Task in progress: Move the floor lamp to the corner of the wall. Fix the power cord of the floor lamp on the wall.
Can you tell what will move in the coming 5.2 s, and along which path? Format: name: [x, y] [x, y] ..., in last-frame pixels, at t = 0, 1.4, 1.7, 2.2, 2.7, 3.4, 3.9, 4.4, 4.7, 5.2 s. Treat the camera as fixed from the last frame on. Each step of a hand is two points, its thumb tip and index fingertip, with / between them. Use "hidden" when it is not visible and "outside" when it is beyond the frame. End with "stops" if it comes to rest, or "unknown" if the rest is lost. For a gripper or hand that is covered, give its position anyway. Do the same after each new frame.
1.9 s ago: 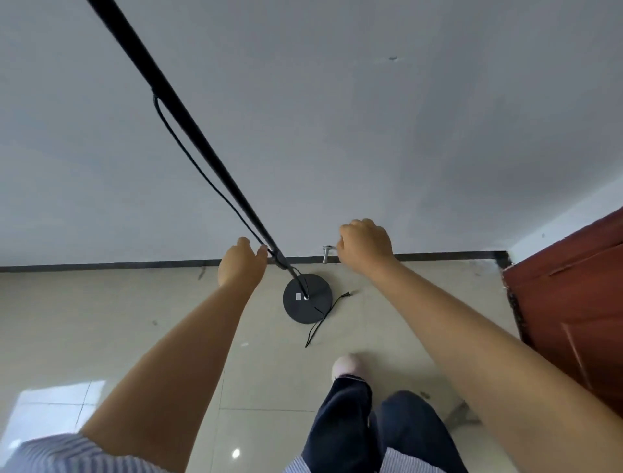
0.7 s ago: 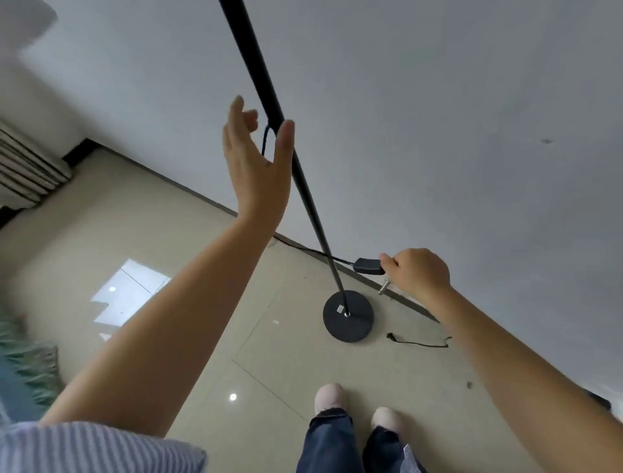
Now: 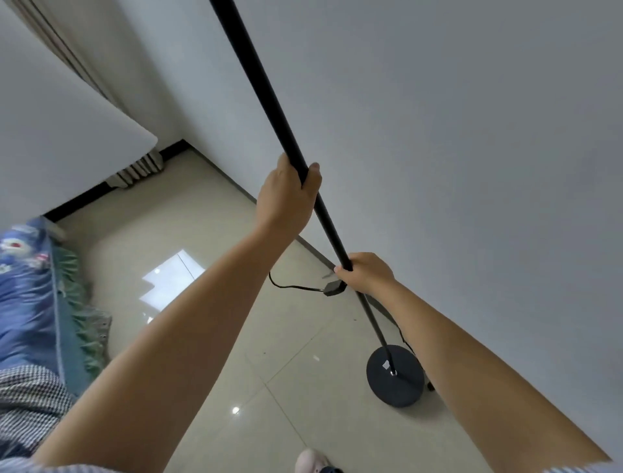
black floor lamp: [319, 210] [71, 98] [73, 80] [73, 58] [81, 50] [88, 47] [91, 46] [93, 44] [98, 45] [111, 49]
black power cord with inline switch: [339, 286] [102, 143] [98, 120] [91, 90] [96, 79] [97, 68] [100, 68] [104, 68] [107, 68] [118, 66]
left hand: [310, 159]/[299, 177] [12, 49]/[6, 45] [19, 34]/[10, 30] [33, 18]/[20, 13] [47, 16]/[41, 12] [61, 16]/[57, 14] [62, 14]/[54, 12] [63, 9]/[56, 6] [68, 10]/[61, 7] [87, 30]/[82, 28]
right hand: [338, 270]/[351, 277] [80, 118]/[83, 121] [75, 94]/[87, 102] [75, 69]/[78, 74] [80, 59]/[86, 66] [86, 54]/[86, 54] [86, 52]/[90, 54] [90, 49]/[97, 53] [94, 49]/[100, 52] [104, 55]/[111, 59]

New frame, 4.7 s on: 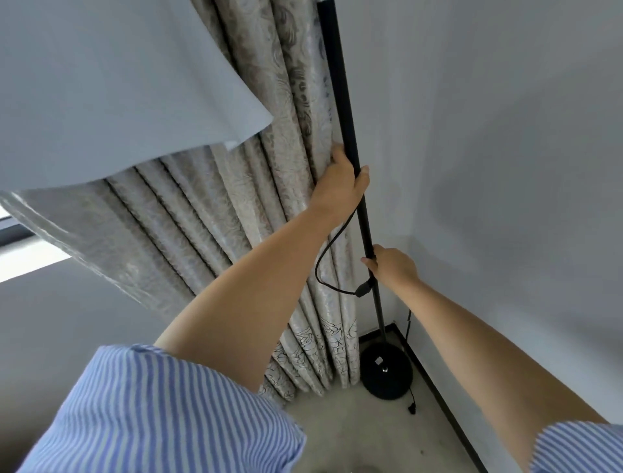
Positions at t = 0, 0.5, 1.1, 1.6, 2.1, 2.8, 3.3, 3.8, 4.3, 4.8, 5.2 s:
black floor lamp: [364, 224] [407, 250] stops
black power cord with inline switch: [366, 287] [432, 346] outside outside outside [460, 368] [456, 356] [460, 353] [470, 357] [484, 376] [481, 391]
left hand: [361, 165]/[335, 145] [401, 248]/[373, 219] outside/[522, 463] outside outside [441, 348]/[444, 351] [445, 341]/[447, 337] [447, 331]/[441, 340] [455, 336]/[446, 345] [462, 353]/[465, 359] [463, 361]/[464, 369]
right hand: [364, 256]/[371, 255] [433, 352]/[443, 355] outside outside outside [472, 373]/[473, 376] [467, 367]/[472, 363] [474, 364]/[475, 368] [485, 365]/[489, 367] [498, 397]/[499, 397] [490, 416]/[487, 414]

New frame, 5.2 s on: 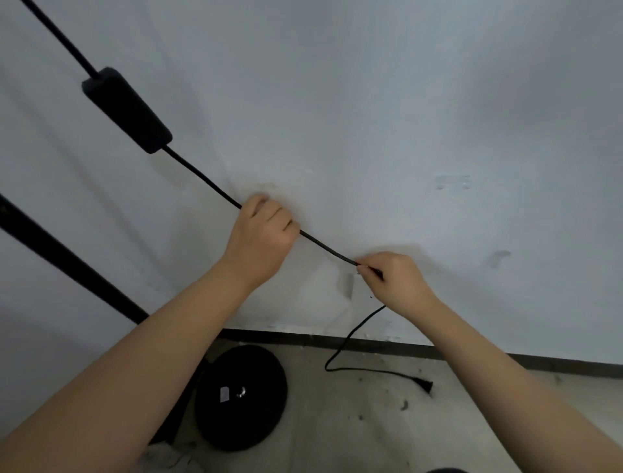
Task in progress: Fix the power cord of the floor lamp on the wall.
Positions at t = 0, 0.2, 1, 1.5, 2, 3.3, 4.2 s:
black power cord with inline switch: [324, 246] [367, 249] [443, 192] [458, 179] [505, 205] [480, 215] [476, 239]
left hand: [272, 235]/[282, 241] [320, 257]/[329, 258] [400, 213]/[399, 209] [421, 185]/[420, 186] [441, 194]/[459, 193] [497, 254]/[503, 251] [409, 288]/[419, 286]
right hand: [360, 263]/[356, 268] [410, 255]/[402, 262] [492, 173]/[486, 187] [506, 154]/[505, 165] [567, 241]/[559, 241] [524, 280]/[515, 291] [463, 304]/[456, 306]

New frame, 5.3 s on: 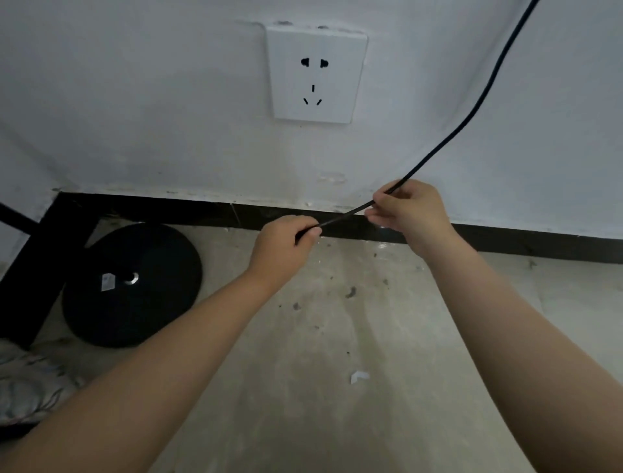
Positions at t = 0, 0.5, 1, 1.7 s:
black power cord with inline switch: [453, 135] [417, 132] stops
left hand: [313, 226]/[316, 227] [293, 186]/[297, 191] [301, 195]/[304, 200] [296, 203]/[305, 207]
right hand: [374, 194]/[376, 197] [351, 165]/[351, 168] [349, 169]/[355, 170] [344, 172]/[349, 171]

